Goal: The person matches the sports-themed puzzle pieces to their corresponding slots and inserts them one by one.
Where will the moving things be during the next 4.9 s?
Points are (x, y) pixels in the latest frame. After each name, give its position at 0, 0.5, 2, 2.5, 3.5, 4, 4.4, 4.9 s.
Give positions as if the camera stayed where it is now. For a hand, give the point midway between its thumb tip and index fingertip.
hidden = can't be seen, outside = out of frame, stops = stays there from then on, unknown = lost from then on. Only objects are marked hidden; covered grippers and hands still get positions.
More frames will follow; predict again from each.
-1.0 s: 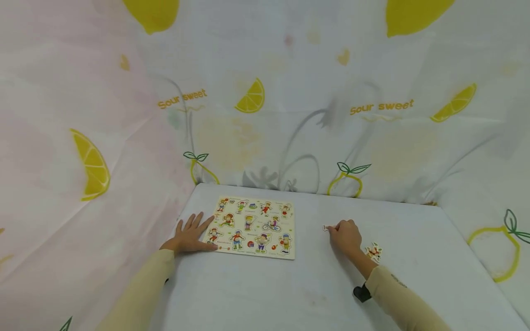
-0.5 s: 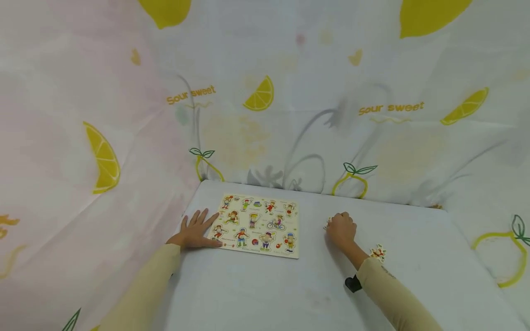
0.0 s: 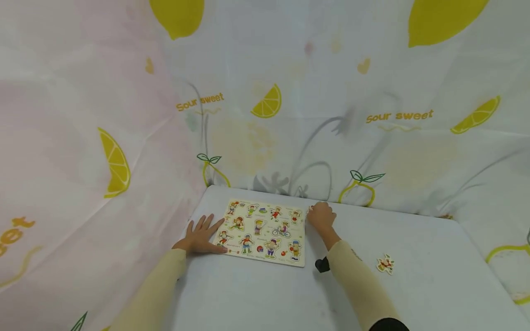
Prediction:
small athlete puzzle piece with green and red print: (311, 210) (261, 207) (250, 210) stops
athlete puzzle piece with red and yellow print: (385, 264) (385, 264) (385, 264) (385, 264) (385, 264) (385, 264) (384, 265) (376, 247)
right hand: (310, 213) (257, 212) (245, 211) (256, 201) (297, 229) (340, 251) (379, 264) (371, 249)

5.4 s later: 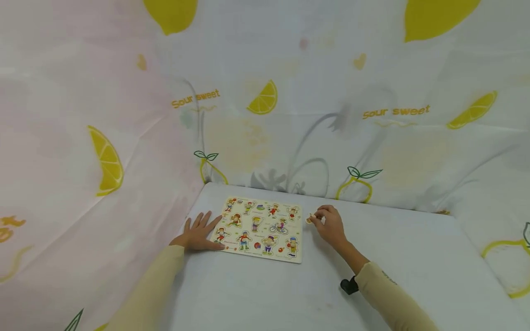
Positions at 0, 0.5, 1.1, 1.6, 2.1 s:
athlete puzzle piece with red and yellow print: (313, 219) (307, 226) (305, 232) (291, 221) (272, 212)
right hand: (309, 220) (305, 229) (301, 232) (288, 220) (268, 210)

